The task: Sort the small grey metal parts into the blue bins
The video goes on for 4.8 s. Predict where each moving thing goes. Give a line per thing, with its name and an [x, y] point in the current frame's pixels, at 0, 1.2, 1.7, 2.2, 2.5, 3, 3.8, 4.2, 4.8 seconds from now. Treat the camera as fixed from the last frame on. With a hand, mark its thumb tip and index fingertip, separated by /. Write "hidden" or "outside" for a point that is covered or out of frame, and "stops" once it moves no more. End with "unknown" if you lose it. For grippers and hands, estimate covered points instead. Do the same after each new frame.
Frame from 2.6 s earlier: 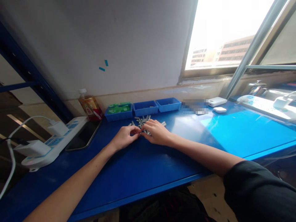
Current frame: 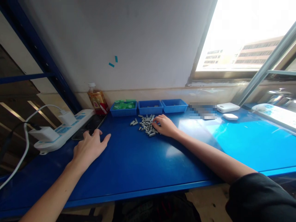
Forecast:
left hand: [110, 132]/[101, 134] [111, 133]/[102, 135] [111, 133]/[101, 135] [111, 134]/[105, 135] [119, 135]/[116, 133] [134, 129]/[138, 126] [135, 136]/[137, 128] [134, 134]/[138, 131] [135, 135]/[136, 136]
right hand: [152, 123]/[153, 123] [153, 123]/[153, 123] [153, 123]/[153, 124] [153, 124]/[153, 124] [153, 124]/[153, 124] [153, 123]/[154, 124] [104, 132]/[89, 130] [100, 134]/[87, 131] [99, 134]/[87, 131]

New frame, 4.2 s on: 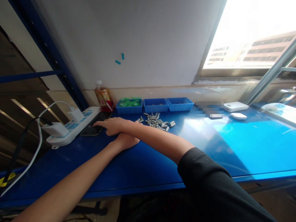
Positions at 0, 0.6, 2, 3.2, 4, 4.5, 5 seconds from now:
left hand: [141, 132]/[144, 129] [142, 133]/[142, 134] [138, 120]/[137, 126] [117, 132]/[109, 135] [118, 131]/[108, 134] [116, 131]/[107, 134] [118, 134]/[116, 134]
right hand: [108, 130]/[95, 127] [107, 131]/[95, 127] [141, 124]/[138, 121] [170, 115]/[170, 112] [159, 127]/[159, 124] [159, 130]/[158, 126] [160, 136]/[159, 135]

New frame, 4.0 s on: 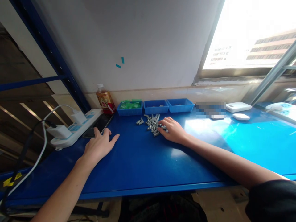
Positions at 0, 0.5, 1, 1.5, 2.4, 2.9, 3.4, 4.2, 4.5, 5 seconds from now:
left hand: [118, 133]/[109, 136] [116, 133]/[107, 136] [118, 136]/[117, 135] [118, 137]/[117, 136] [118, 137]/[117, 135] [115, 133]/[107, 133] stops
right hand: [159, 128]/[159, 125] [158, 131]/[158, 128] [159, 137]/[158, 136] [160, 121]/[159, 122] [159, 119]/[158, 118] [155, 131]/[155, 131] stops

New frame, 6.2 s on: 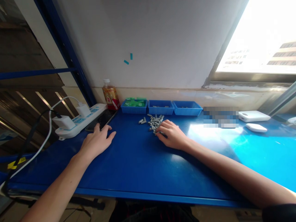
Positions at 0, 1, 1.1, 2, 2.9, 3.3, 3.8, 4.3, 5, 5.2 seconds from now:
left hand: [115, 131]/[110, 128] [116, 130]/[111, 128] [117, 130]/[110, 128] [157, 133]/[158, 128] [155, 133]/[155, 132] [153, 129]/[152, 131] [118, 129]/[112, 129] [119, 129]/[111, 128] [145, 129]/[149, 127] [140, 129]/[141, 125]
right hand: [157, 134]/[157, 134] [157, 134]/[157, 134] [157, 134]/[157, 134] [160, 131]/[161, 133] [160, 127]/[163, 134] [158, 127]/[159, 126] [162, 114]/[163, 109] [160, 117]/[161, 112] [160, 137]/[159, 134] [161, 137]/[159, 134]

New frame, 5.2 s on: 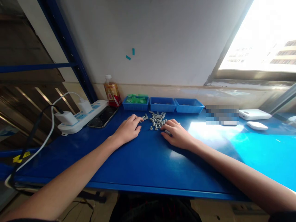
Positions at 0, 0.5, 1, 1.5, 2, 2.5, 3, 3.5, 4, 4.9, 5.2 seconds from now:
short grey metal part: hidden [131, 123] [131, 123] [131, 123] [131, 123] [134, 126] [144, 127] [158, 127] [162, 127] hidden hidden
left hand: [141, 126]/[143, 122] [135, 126]/[127, 119] [124, 122]/[116, 122] [124, 124]/[116, 124] [121, 124]/[113, 124] [134, 128]/[136, 125] [147, 122]/[148, 124] [161, 129]/[155, 125] [158, 134]/[160, 129] [155, 128]/[153, 128] [160, 129]/[157, 131]
right hand: [162, 134]/[160, 131] [162, 134]/[160, 132] [162, 134]/[160, 131] [162, 134]/[160, 131] [162, 133]/[160, 131] [162, 134]/[160, 131] [162, 131]/[160, 126] [161, 133]/[160, 132] [164, 127]/[165, 129] [164, 125]/[164, 121] [161, 130]/[159, 128]

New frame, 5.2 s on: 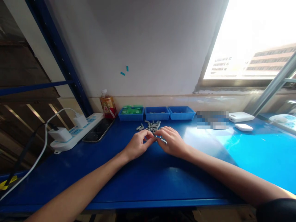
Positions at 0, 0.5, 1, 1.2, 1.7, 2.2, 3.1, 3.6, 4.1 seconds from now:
short grey metal part: [155, 136] [174, 108] hidden hidden hidden hidden hidden hidden hidden
small grey metal cylinder: hidden hidden hidden hidden hidden hidden hidden [144, 128] [151, 132]
left hand: [156, 138]/[153, 140] [150, 139]/[151, 136] [154, 141]/[150, 142] [155, 140]/[149, 139] [144, 135]/[145, 133] [139, 129]/[138, 129] [144, 130]/[145, 129] [144, 130]/[141, 129] [149, 130]/[149, 135]
right hand: [157, 139]/[155, 137] [175, 114]/[177, 113] [157, 141]/[153, 137] [157, 143]/[151, 142] [160, 131]/[159, 128] [168, 126]/[168, 122] [160, 112]/[162, 107] [149, 136]/[149, 133] [151, 134]/[150, 132]

